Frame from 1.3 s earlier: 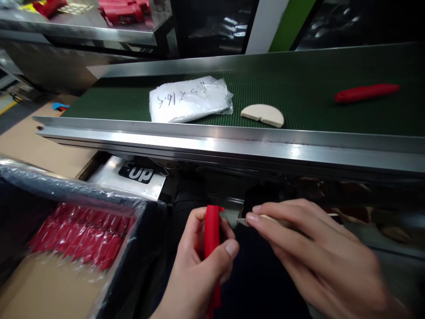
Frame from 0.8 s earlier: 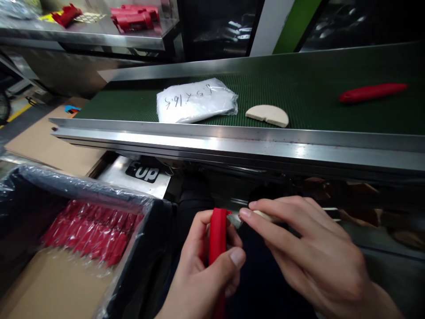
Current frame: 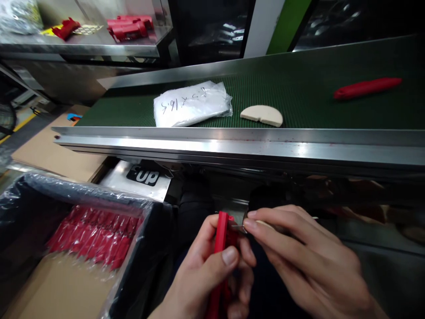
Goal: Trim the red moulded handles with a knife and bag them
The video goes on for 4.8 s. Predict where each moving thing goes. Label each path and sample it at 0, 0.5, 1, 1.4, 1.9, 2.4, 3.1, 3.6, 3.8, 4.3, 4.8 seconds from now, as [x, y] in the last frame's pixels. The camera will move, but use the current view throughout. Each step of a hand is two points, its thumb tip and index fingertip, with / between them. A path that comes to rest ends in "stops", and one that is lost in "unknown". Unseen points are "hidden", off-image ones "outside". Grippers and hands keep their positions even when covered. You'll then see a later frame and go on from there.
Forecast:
red moulded handle: [218, 269] [225, 270] [226, 271] [226, 274] [249, 291] [225, 281] [232, 287] [230, 295] [230, 300] [228, 304] [222, 299]
thin white-handled trimming knife: [278, 223] [282, 223] [282, 225] [278, 225] [300, 209] [282, 223] [290, 225] [287, 230] [287, 231] [298, 234] [292, 229]
left hand: [235, 249]/[243, 233] [235, 249]/[245, 235] [236, 251]/[246, 239] [240, 253]/[245, 239] [250, 294]/[262, 277] [221, 240]/[261, 259] [231, 238]/[285, 305] [227, 243]/[273, 282] [230, 246]/[284, 316] [225, 243]/[283, 315] [220, 242]/[265, 293]
right hand: [272, 237]/[246, 227] [274, 237]/[250, 227] [278, 241]/[253, 231] [275, 241]/[253, 229] [281, 212]/[267, 199] [278, 245]/[251, 233] [277, 248]/[253, 235] [278, 247]/[255, 238] [274, 249]/[253, 240] [280, 253]/[255, 242] [280, 244]/[257, 236]

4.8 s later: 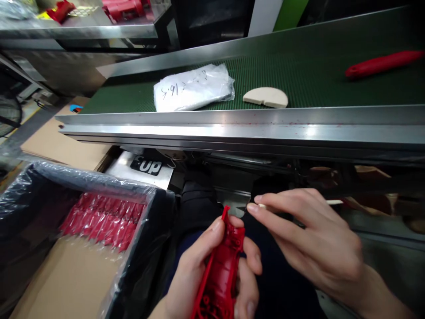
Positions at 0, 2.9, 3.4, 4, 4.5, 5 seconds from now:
red moulded handle: [220, 270] [299, 51] [298, 72] stops
red moulded handle: [384, 64] [384, 64] [413, 38] [263, 204] [240, 223] [237, 227]
thin white-handled trimming knife: [291, 205] hidden hidden [336, 174] [291, 181] [289, 187]
left hand: [219, 221]/[261, 262] [304, 64]/[304, 50] [405, 56]/outside [279, 188]/[274, 180] [241, 192]/[254, 191] [238, 197]/[249, 193]

